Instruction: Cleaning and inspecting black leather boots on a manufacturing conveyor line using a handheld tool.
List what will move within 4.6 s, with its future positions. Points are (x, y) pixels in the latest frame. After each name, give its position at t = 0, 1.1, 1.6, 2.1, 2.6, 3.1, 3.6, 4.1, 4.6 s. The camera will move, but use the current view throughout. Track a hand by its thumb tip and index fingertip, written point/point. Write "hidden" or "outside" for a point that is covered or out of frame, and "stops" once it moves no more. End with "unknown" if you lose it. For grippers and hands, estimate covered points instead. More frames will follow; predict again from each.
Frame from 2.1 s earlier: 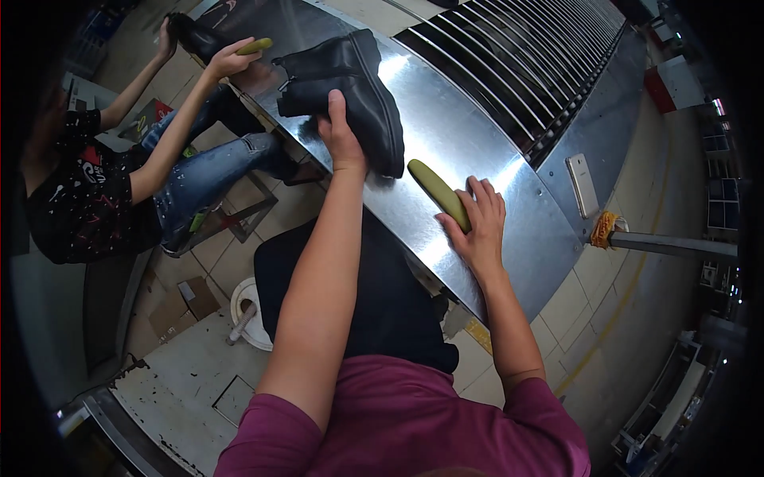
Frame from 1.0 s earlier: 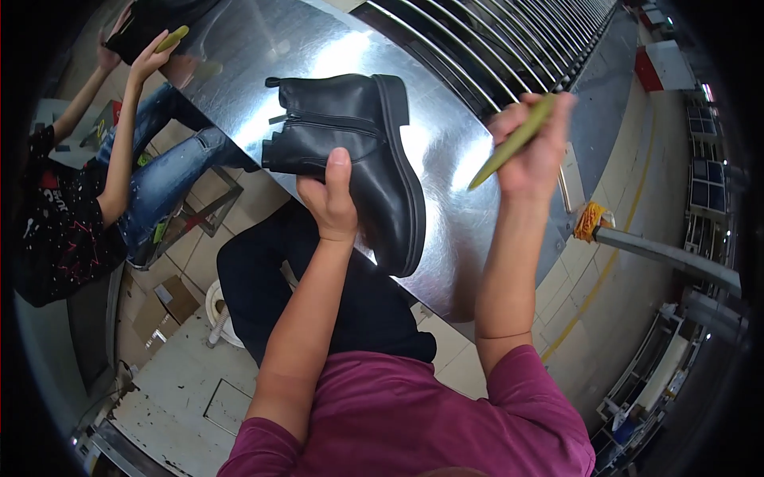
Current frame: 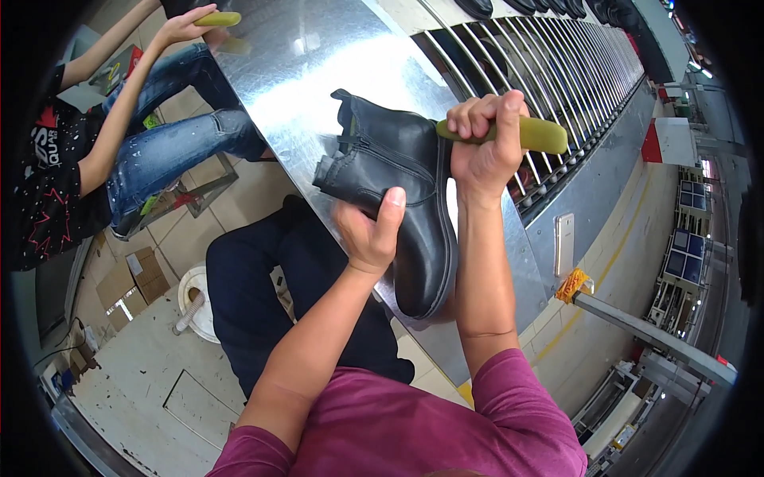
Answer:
black leather ankle boot: (400, 185) (411, 197) (416, 233) (339, 312) (340, 309) (368, 319) (370, 329) (331, 335) (412, 321)
olive-green tapered hand tool: (504, 132) (507, 306) (429, 408) (491, 331) (471, 274) (487, 287) (480, 278) (352, 248) (539, 307)
left hand: (396, 192)/(388, 182) (410, 187)/(398, 175) (408, 208)/(401, 191) (326, 351)/(311, 305) (339, 345)/(325, 292) (347, 340)/(356, 312) (346, 355)/(355, 320) (315, 363)/(341, 361) (400, 364)/(436, 376)
right hand: (520, 98)/(489, 120) (494, 279)/(476, 283) (414, 395)/(413, 379) (492, 314)/(489, 286) (487, 243)/(465, 250) (500, 255)/(478, 269) (478, 258)/(459, 268) (316, 253)/(329, 258) (521, 276)/(509, 267)

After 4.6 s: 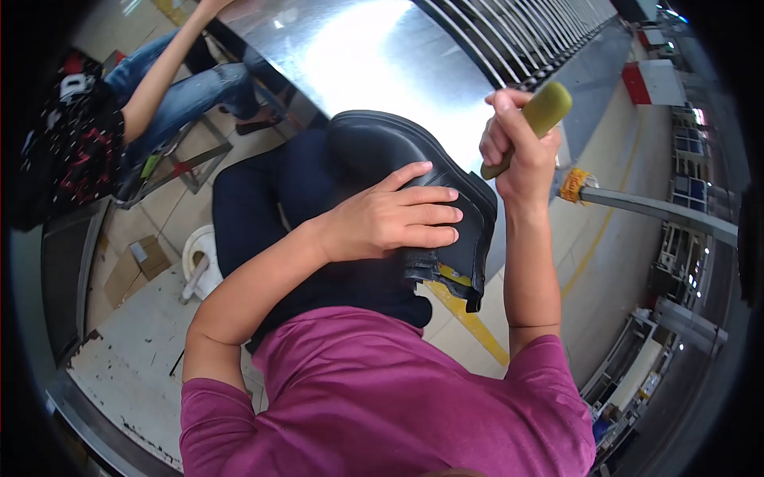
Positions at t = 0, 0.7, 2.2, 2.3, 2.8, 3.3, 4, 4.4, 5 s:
black leather ankle boot: (418, 181) (431, 175) (428, 173) (424, 166) (434, 165) (409, 112) (407, 102) (399, 94) (396, 93)
olive-green tapered hand tool: (525, 131) (467, 87) (436, 68) (426, 65) (484, 47) (522, 210) (481, 172) (486, 158) (495, 139)
left hand: (413, 235)/(451, 235) (439, 233)/(468, 235) (441, 232)/(477, 231) (440, 232)/(478, 228) (443, 224)/(484, 209) (437, 113)/(405, 64) (431, 149)/(438, 123) (435, 142)/(438, 122) (437, 151)/(440, 130)
right hand: (498, 99)/(489, 104) (438, 60)/(440, 78) (399, 47)/(410, 60) (389, 46)/(400, 57) (451, 27)/(456, 38) (519, 181)/(512, 171) (498, 142)/(484, 139) (494, 129)/(483, 130) (498, 111)/(491, 114)

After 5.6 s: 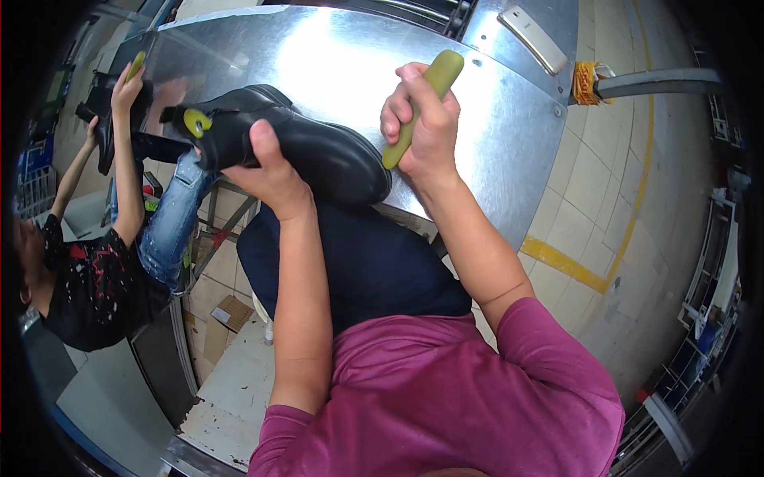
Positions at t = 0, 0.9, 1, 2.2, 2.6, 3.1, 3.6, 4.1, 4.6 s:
black leather ankle boot: (292, 143) (274, 151) (269, 153) (269, 149) (267, 155) (260, 158) (295, 240) (280, 250) (290, 248)
olive-green tapered hand tool: (421, 109) (278, 83) (269, 78) (247, 53) (264, 71) (375, 126) (404, 143) (364, 147) (356, 144)
left hand: (267, 119)/(215, 118) (236, 182)/(246, 138) (238, 181)/(247, 140) (257, 173)/(251, 150) (246, 177)/(243, 145) (216, 172)/(220, 153) (293, 286)/(248, 248) (298, 287)/(254, 252) (304, 281)/(264, 245)
right hand: (407, 70)/(401, 74) (243, 76)/(259, 72) (233, 74)/(248, 70) (223, 29)/(234, 63) (235, 64)/(256, 95) (369, 84)/(331, 70) (371, 121)/(353, 127) (347, 112)/(340, 134) (347, 109)/(333, 130)

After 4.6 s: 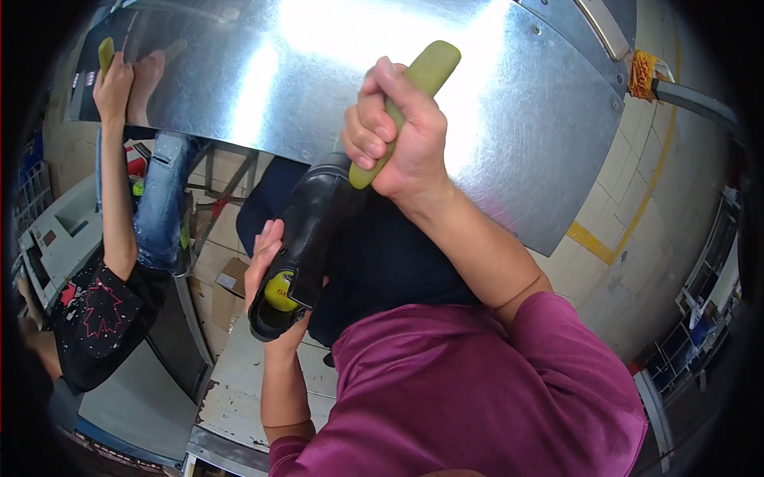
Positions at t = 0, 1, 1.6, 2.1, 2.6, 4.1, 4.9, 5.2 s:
black leather ankle boot: (308, 238) (315, 253) (277, 234) (278, 225) (309, 211) (304, 221) (301, 194) (300, 214)
olive-green tapered hand tool: (403, 113) (310, 106) (226, 73) (329, 72) (340, 34) (394, 111) (372, 11) (391, 29)
left hand: (327, 276)/(276, 239) (322, 290)/(307, 259) (299, 262)/(253, 242) (290, 261)/(248, 229) (343, 238)/(281, 210) (339, 239)/(300, 208) (217, 253)/(260, 159) (182, 172)/(274, 169)
right hand: (390, 64)/(371, 93) (251, 107)/(285, 117) (168, 109)/(178, 91) (275, 35)/(271, 83) (274, 37)/(280, 71) (364, 64)/(352, 97) (325, 15)/(333, 28) (350, 28)/(348, 36)

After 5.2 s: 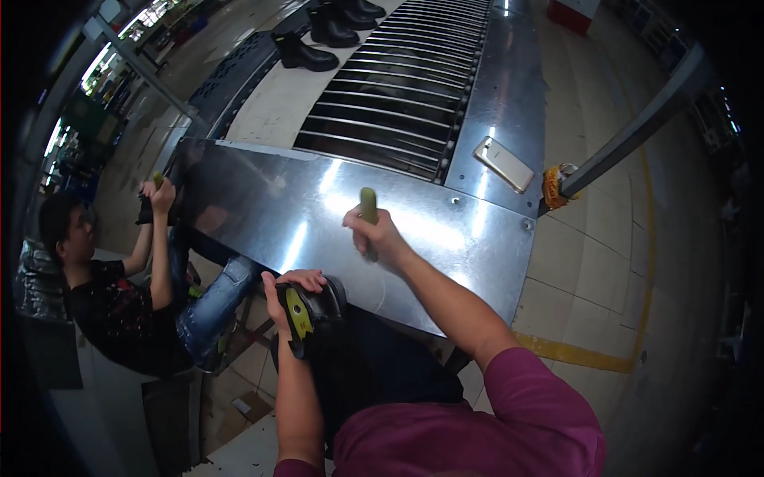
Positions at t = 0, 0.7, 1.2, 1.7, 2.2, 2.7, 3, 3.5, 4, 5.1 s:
black leather ankle boot: (318, 316) (314, 290) (317, 292) (323, 312) (333, 319) (340, 321) (341, 320) (333, 319) (302, 389) hidden
olive-green tapered hand tool: (369, 218) (383, 206) (376, 209) (367, 215) (392, 202) (400, 207) (394, 210) (404, 208) (412, 211) (399, 208)
left hand: (258, 274)/(307, 288) (215, 324)/(227, 293) (274, 325)/(255, 300) (278, 352)/(263, 334) (319, 370)/(278, 340) (331, 375)/(299, 349) (331, 371)/(300, 345) (334, 360)/(309, 331) (298, 397)/(280, 382) unknown
right hand: (348, 219)/(349, 223) (363, 193)/(358, 192) (355, 202)/(346, 204) (343, 214)/(335, 218) (369, 188)/(362, 188) (376, 198)/(368, 210) (370, 207)/(368, 220) (383, 203)/(390, 210) (405, 179)/(396, 200) (382, 189)/(363, 202)

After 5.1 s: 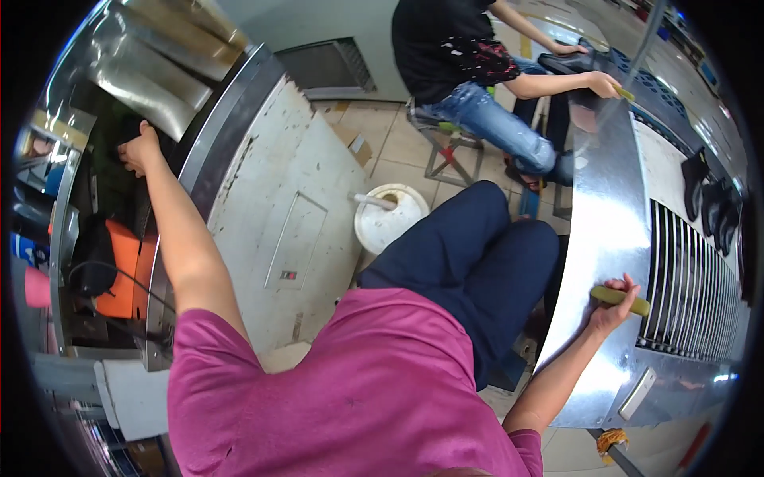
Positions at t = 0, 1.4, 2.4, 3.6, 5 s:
olive-green tapered hand tool: (621, 301) (607, 289) (608, 293) stops
left hand: (131, 126)/(105, 156) (513, 247)/(514, 233) (413, 150)/(405, 151) (434, 155)/(428, 152) (435, 155)/(426, 154)

